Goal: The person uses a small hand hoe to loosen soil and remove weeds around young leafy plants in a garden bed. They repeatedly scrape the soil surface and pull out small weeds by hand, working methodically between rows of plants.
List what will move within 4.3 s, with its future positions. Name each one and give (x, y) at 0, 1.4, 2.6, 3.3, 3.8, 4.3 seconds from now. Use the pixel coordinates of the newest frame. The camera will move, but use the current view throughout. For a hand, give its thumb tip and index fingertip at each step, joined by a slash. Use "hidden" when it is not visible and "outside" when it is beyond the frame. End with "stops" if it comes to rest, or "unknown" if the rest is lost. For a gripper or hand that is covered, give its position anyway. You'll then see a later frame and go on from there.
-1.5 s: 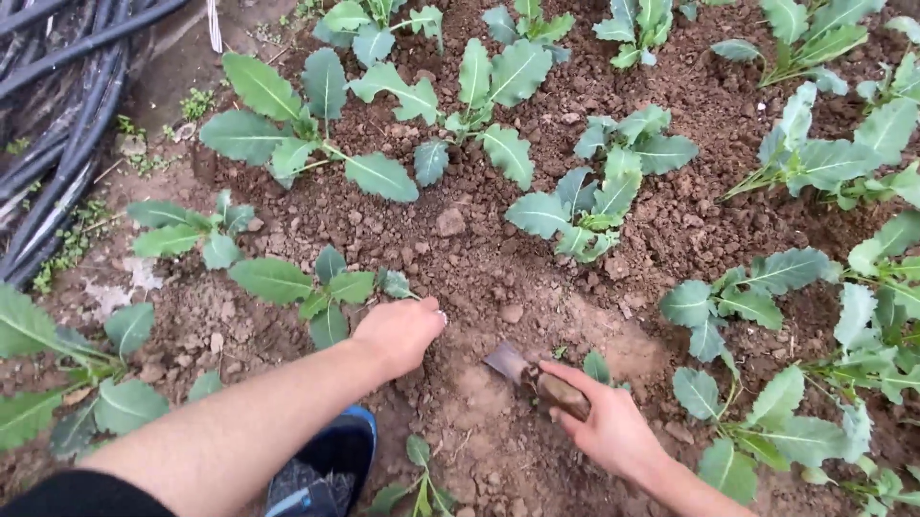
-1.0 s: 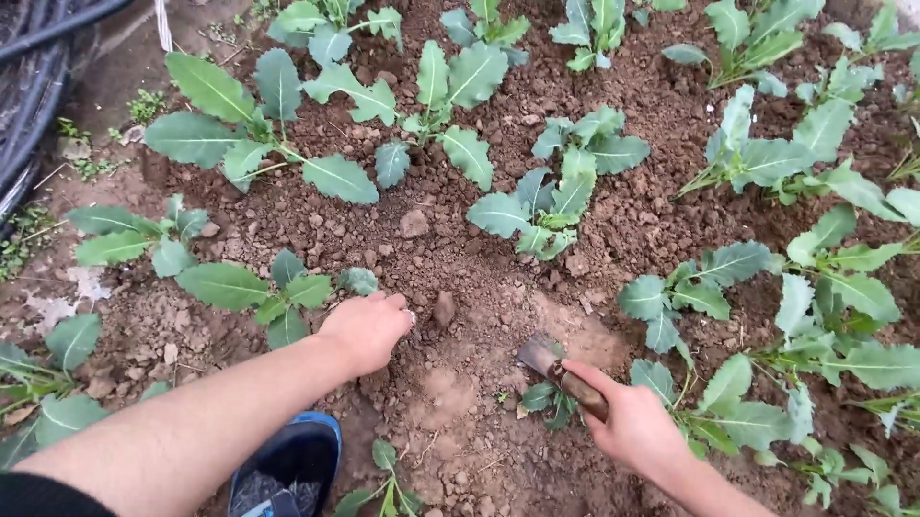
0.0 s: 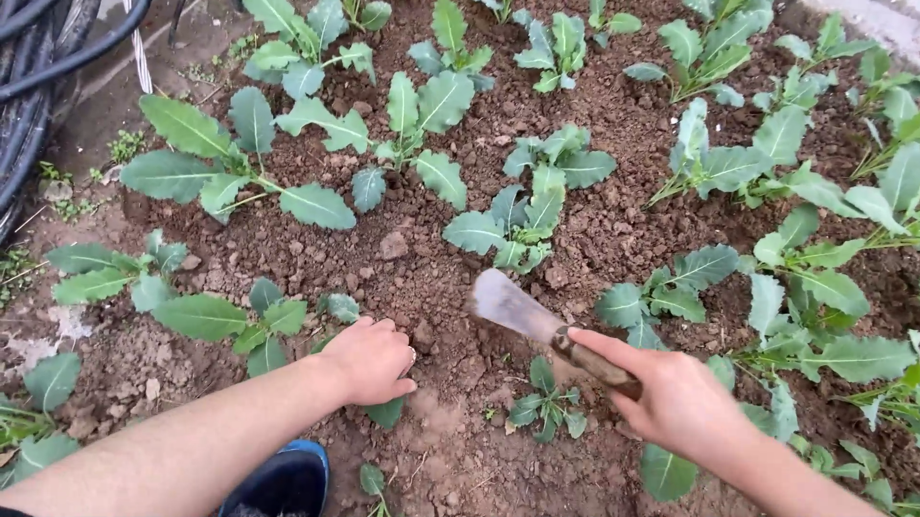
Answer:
small hand hoe with wooden handle: (555, 335) (530, 375) (464, 290) (574, 310) (594, 303) (625, 345)
left hand: (413, 388)/(391, 376) (395, 386)/(374, 380) (386, 380)/(383, 368) (501, 297)/(497, 289) outside outside
right hand: (620, 389)/(576, 332) (590, 430)/(544, 370) (517, 325)/(482, 284) (615, 339)/(600, 306) (640, 311)/(611, 297) (664, 379)/(646, 345)

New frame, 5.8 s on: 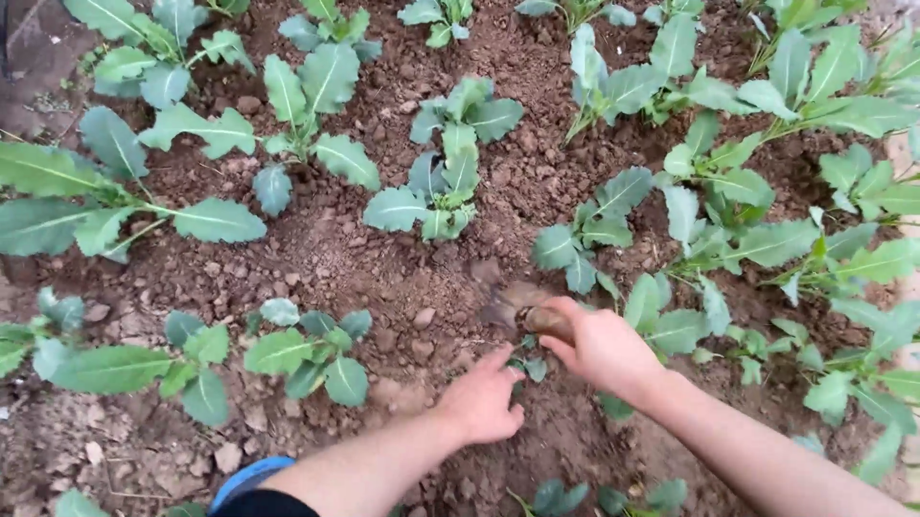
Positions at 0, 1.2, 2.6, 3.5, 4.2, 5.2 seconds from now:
small hand hoe with wooden handle: (523, 316) (540, 307) (553, 295) (686, 269) (715, 250) (648, 260)
left hand: (518, 414)/(526, 377) (522, 397)/(518, 374) (475, 346)/(483, 340) (507, 309)/(516, 319) (557, 286)/(595, 243) (567, 232)/(582, 201)
right hand: (544, 340)/(542, 307) (584, 352)/(551, 314) (578, 327)/(571, 290) (731, 314)/(719, 282) (740, 276)/(747, 245) (655, 281)/(669, 262)

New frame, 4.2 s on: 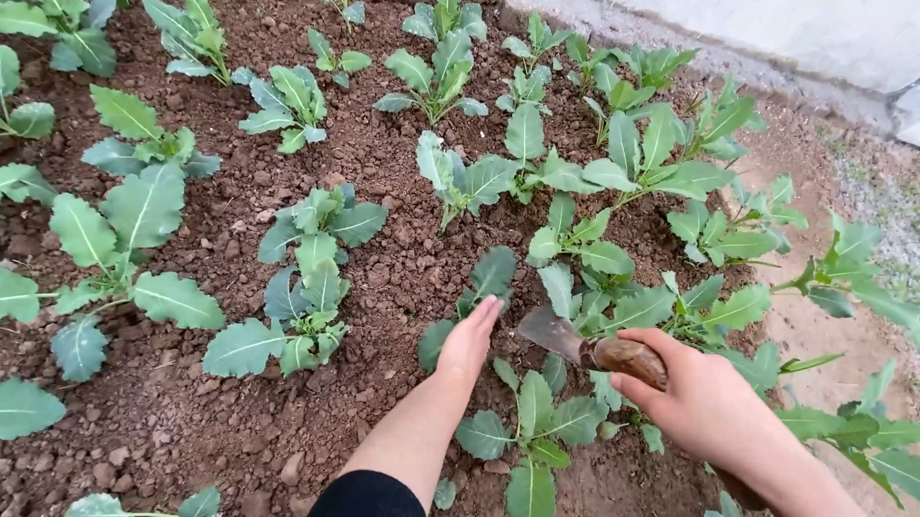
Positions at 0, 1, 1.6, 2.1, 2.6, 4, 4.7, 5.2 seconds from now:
small hand hoe with wooden handle: (589, 350) (537, 355) (504, 371) (500, 400) (603, 363) (565, 438) (550, 440) (565, 389)
left hand: (458, 388)/(490, 333) (459, 327)/(471, 291) (436, 318)/(459, 297) (439, 318)/(447, 306) (467, 376)/(460, 396) outside outside/(562, 507) outside/(557, 505)
right hand: (615, 380)/(617, 340) (546, 379)/(558, 353) (534, 397)/(527, 366) (546, 444)/(514, 392) (674, 412)/(626, 353) (593, 469)/(572, 419) (577, 472)/(565, 428) (595, 436)/(577, 385)

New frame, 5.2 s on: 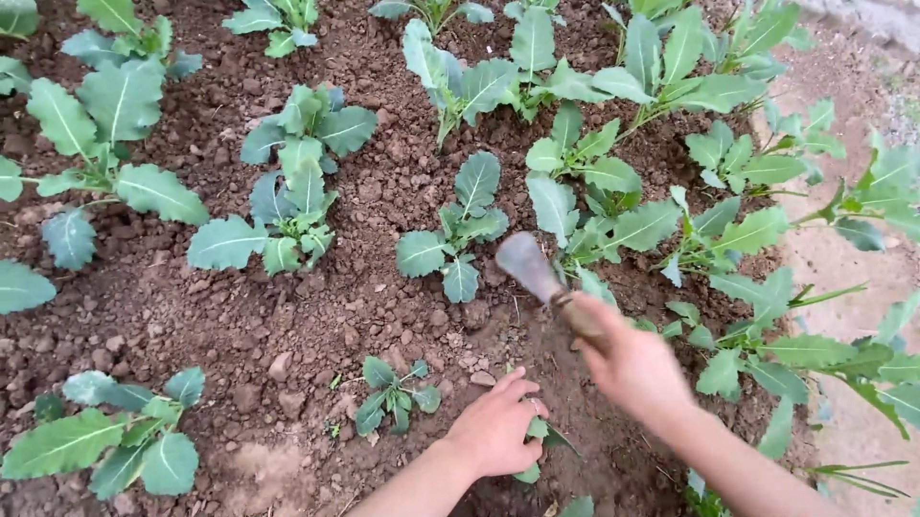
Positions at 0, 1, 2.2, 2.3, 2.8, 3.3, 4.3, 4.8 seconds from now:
small hand hoe with wooden handle: (559, 300) (568, 382) (581, 359) (554, 347) (566, 337) (547, 301) (546, 267) (520, 381)
left hand: (538, 447)/(547, 417) (537, 451)/(546, 426) (529, 442)/(538, 415) (527, 440)/(533, 416) (527, 439)/(531, 413) (528, 381)/(520, 365) (474, 278)/(466, 260) (586, 437)/(557, 396)
right hand: (586, 345)/(572, 296) (591, 428)/(585, 379) (609, 410)/(597, 356) (570, 398)/(571, 343) (590, 391)/(579, 336) (578, 365)/(567, 300) (573, 302)/(562, 261) (560, 418)/(532, 372)

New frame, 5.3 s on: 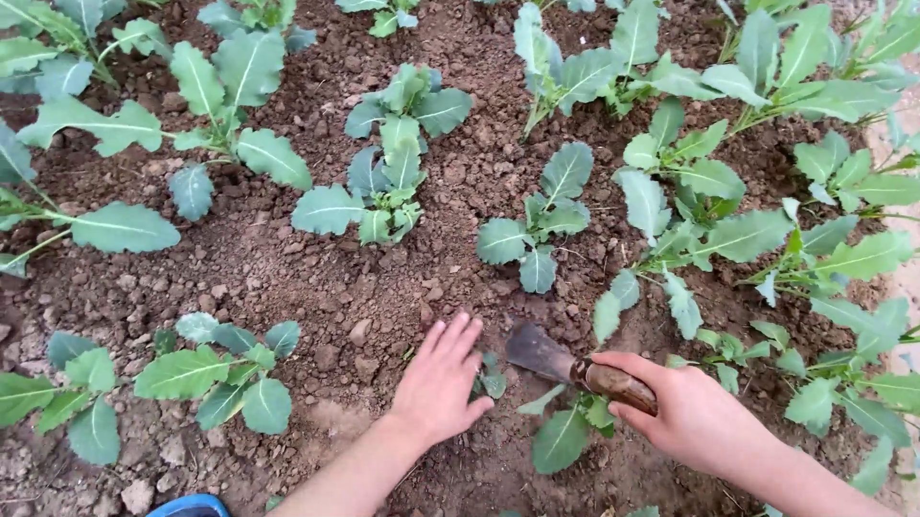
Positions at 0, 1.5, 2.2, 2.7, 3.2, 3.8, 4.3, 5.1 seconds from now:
small hand hoe with wooden handle: (579, 372) (508, 305) (598, 330) (837, 516) (745, 477) (706, 383) stops
left hand: (500, 407)/(480, 356) (458, 387)/(476, 378) (397, 356)/(430, 358) (607, 511)/(603, 498) (542, 361)/(582, 346) (537, 380)/(519, 394) (525, 392)/(546, 387) unknown
right hand: (618, 411)/(594, 361) (569, 343)/(533, 293) (658, 382)/(629, 318) outside outside/(762, 468) (747, 379)/(736, 380) (776, 392)/(715, 359) (735, 379)/(724, 373)

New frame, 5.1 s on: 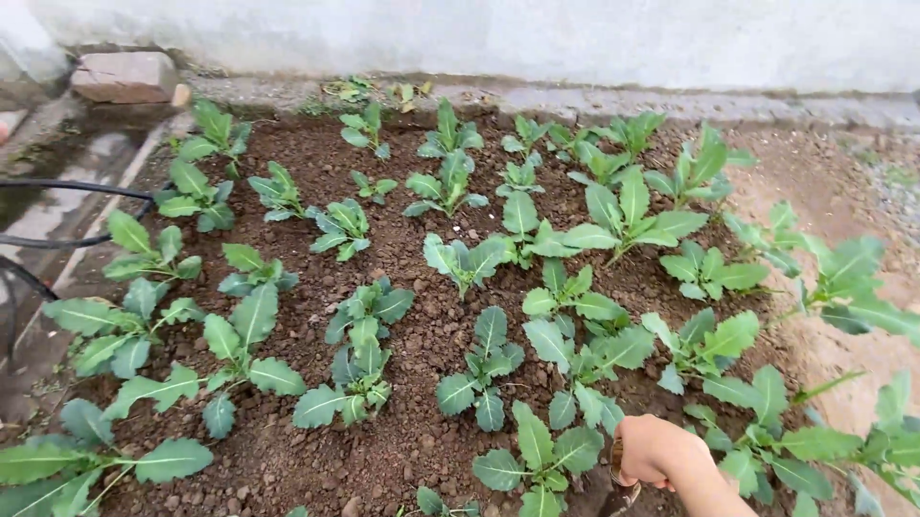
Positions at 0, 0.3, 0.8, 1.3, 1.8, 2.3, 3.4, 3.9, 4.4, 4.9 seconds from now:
small hand hoe with wooden handle: (621, 480) (613, 477) (613, 466) (616, 468) (622, 469) (621, 466) (619, 467) (625, 489) outside outside
right hand: (636, 472)/(631, 468) (621, 460)/(626, 464) (609, 451)/(618, 445) (614, 454)/(617, 434) (622, 453)/(621, 412) (622, 453)/(622, 411) (620, 451)/(621, 424) (642, 488)/(658, 485) outside outside

